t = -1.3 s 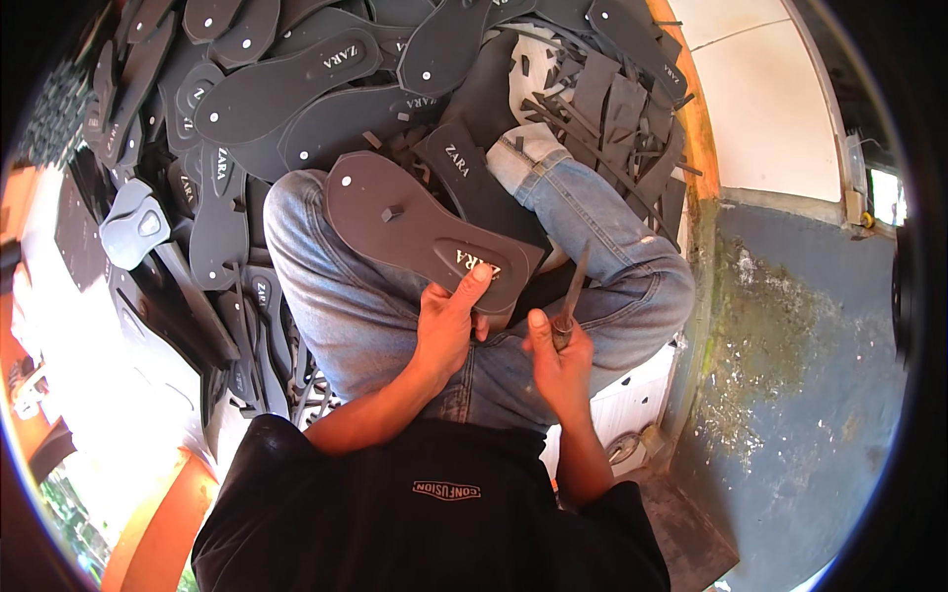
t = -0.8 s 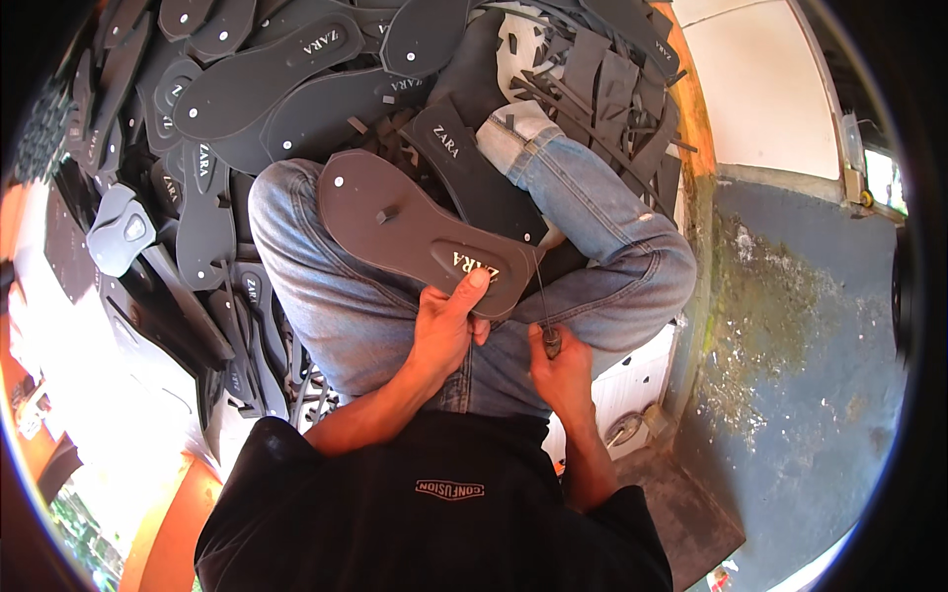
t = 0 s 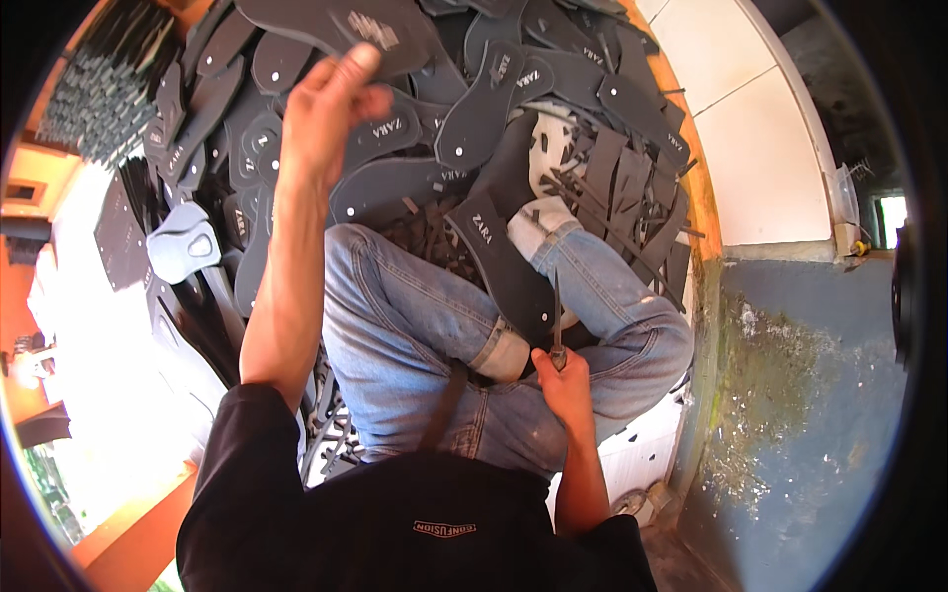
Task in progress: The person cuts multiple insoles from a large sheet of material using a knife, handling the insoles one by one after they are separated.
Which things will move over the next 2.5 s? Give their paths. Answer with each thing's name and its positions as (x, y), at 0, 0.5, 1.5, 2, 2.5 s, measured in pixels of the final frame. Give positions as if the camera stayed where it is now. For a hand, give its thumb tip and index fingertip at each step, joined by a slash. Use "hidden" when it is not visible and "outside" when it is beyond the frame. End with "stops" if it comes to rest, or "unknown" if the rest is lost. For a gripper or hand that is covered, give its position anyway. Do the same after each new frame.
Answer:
knife: (557, 329) (580, 338) (511, 345) (600, 331) (550, 372)
black ZARA insole: (502, 266) (512, 263) (444, 408) (453, 186) (468, 279)
left hand: (384, 80)/(388, 89) (460, 205)/(459, 205) (474, 326)/(453, 336) (429, 266)/(434, 278) (512, 329)/(513, 345)
right hand: (540, 353)/(548, 370) (550, 352)/(554, 368) (502, 354)/(512, 358) (564, 348)/(566, 372) (539, 385)/(548, 405)

